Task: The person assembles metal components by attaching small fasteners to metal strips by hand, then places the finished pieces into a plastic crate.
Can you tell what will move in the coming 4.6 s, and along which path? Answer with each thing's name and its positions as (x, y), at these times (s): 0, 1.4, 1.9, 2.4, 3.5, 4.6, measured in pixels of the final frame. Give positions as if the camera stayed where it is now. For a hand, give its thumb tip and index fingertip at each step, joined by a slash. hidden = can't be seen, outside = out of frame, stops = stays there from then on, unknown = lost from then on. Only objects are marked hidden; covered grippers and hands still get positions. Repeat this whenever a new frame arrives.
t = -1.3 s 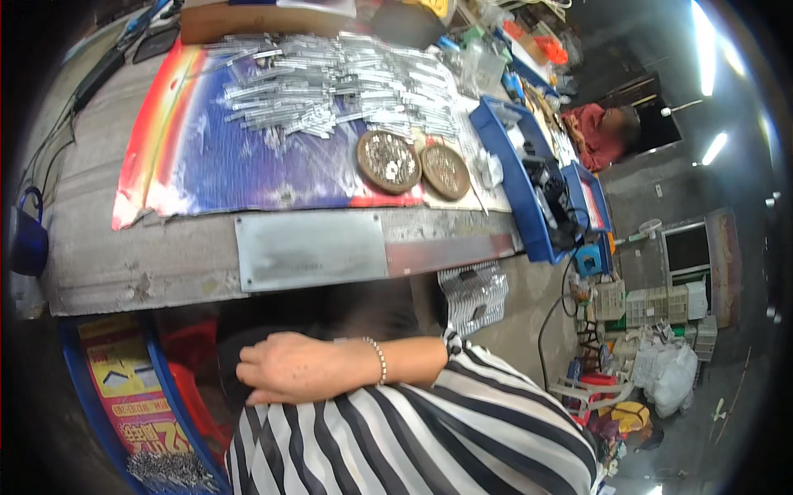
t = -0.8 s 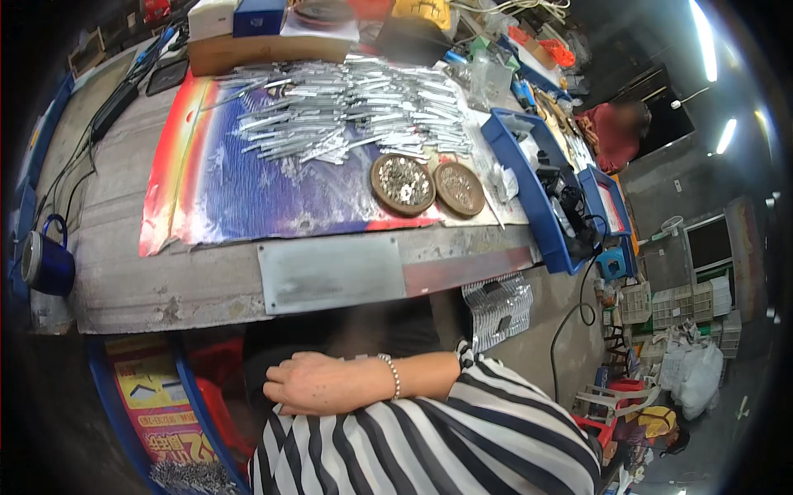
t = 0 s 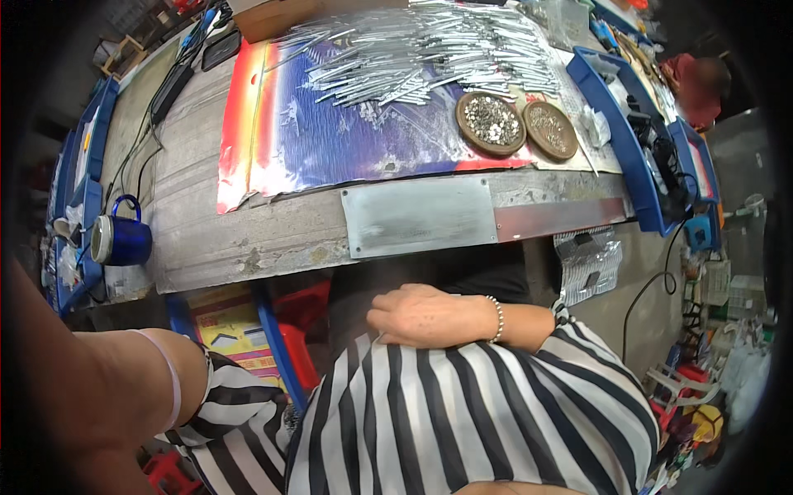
thin silver metal strip: hidden hidden (307, 53) (281, 95) (425, 240) (432, 224)
right hand: (387, 344)/(388, 326) (416, 303)/(414, 286) (471, 237)/(480, 229) (465, 235)/(473, 228) (551, 134)/(559, 133) (561, 127)/(563, 127)

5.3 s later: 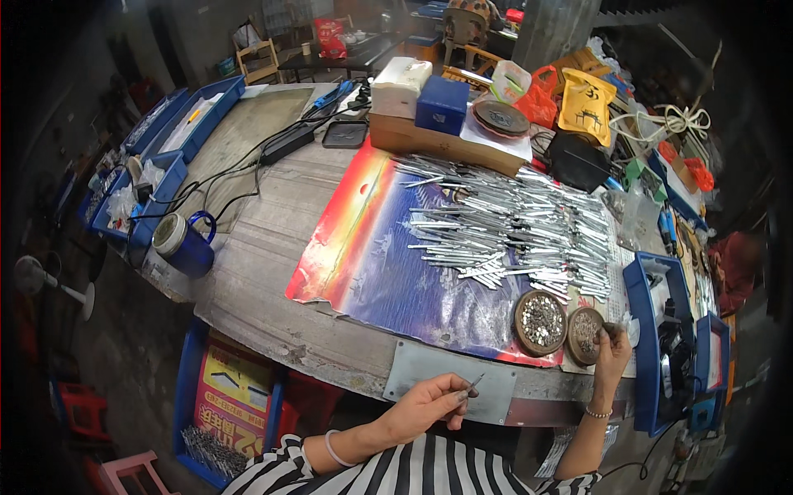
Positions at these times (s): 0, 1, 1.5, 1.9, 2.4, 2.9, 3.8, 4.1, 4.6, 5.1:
thin silver metal strip: (472, 386) (463, 396) (466, 397) (465, 403) (472, 417) (477, 417) (477, 419) (478, 423) (464, 413) (465, 405)
tiny metal pin fastener: hidden (476, 379) (475, 381) (473, 393) (481, 411) (485, 412) (485, 411) (485, 420) (470, 407) (471, 400)
left hand: (462, 395)/(474, 395) (458, 394)/(464, 399) (461, 398)/(466, 398) (457, 410)/(462, 407) (461, 421)/(465, 423) (465, 424)/(470, 424) (468, 428)/(465, 432) (469, 426)/(472, 431) (463, 415)/(473, 413) (462, 407)/(471, 403)
right hand: (603, 331)/(604, 326) (483, 385)/(481, 385) (487, 382)/(480, 387) (467, 400)/(480, 397) (476, 416)/(485, 411) (480, 418)/(487, 412) (483, 419)/(477, 410) (480, 425)/(476, 418) (541, 355)/(546, 343) (538, 356)/(548, 347)

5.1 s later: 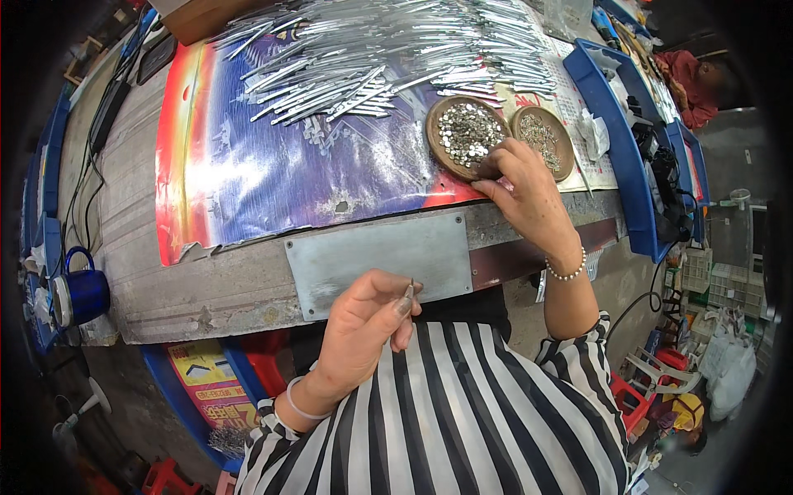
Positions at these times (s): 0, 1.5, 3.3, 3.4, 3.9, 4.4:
thin silver metal strip: (406, 297) (412, 289) (417, 314) (410, 314) (404, 315) (393, 330)
tiny metal pin fastener: (411, 286) (416, 278) (421, 308) (414, 308) (408, 306) hidden
small round silver fastener: hidden (419, 284) (422, 311) (415, 312) (409, 312) (399, 328)
left hand: (403, 302)/(414, 289) (408, 306)/(414, 280) (407, 331)/(409, 303) (404, 331)/(408, 303) (398, 334)/(395, 316) (377, 340)/(382, 332)
right hand: (486, 187)/(495, 172) (417, 296)/(430, 279) (396, 314)/(420, 309) (384, 328)/(413, 316) (397, 325)/(444, 244) (426, 295)/(473, 226)

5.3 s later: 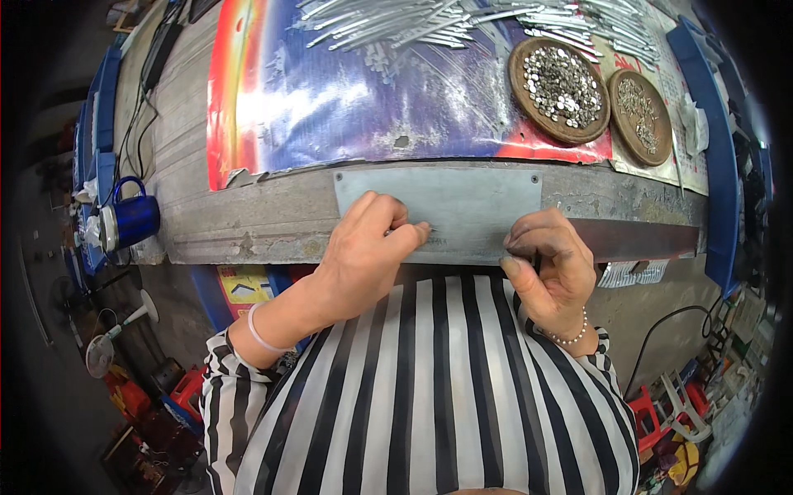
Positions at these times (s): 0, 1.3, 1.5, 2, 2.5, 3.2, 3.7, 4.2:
thin silver metal strip: (419, 230) (421, 275) (419, 270) (415, 271) (419, 265) (422, 278) (424, 269) (414, 275)
left hand: (401, 238)/(419, 232) (412, 296)/(413, 269) (409, 290)/(410, 265) (416, 287)/(411, 262) (416, 282)/(408, 256) (415, 295)/(405, 272) (413, 284)/(408, 262) (401, 289)/(404, 261)
right hand: (503, 259)/(518, 245) (411, 273)/(434, 269) (406, 266)/(432, 267) (411, 270)/(432, 264) (427, 268)/(436, 245) (424, 286)/(439, 272) (432, 270)/(438, 257) (418, 268)/(426, 260)

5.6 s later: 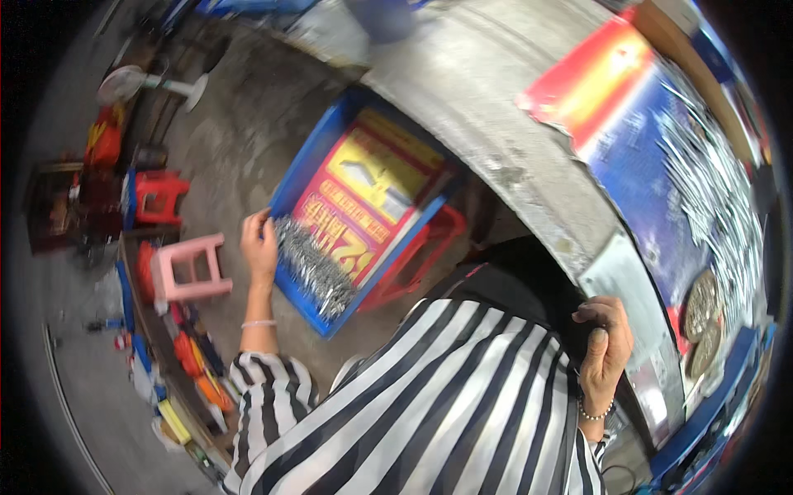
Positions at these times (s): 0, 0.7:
left hand: (266, 223)/(267, 212) (656, 99)/(662, 97)
right hand: (595, 324)/(584, 312) (649, 362)/(649, 356)

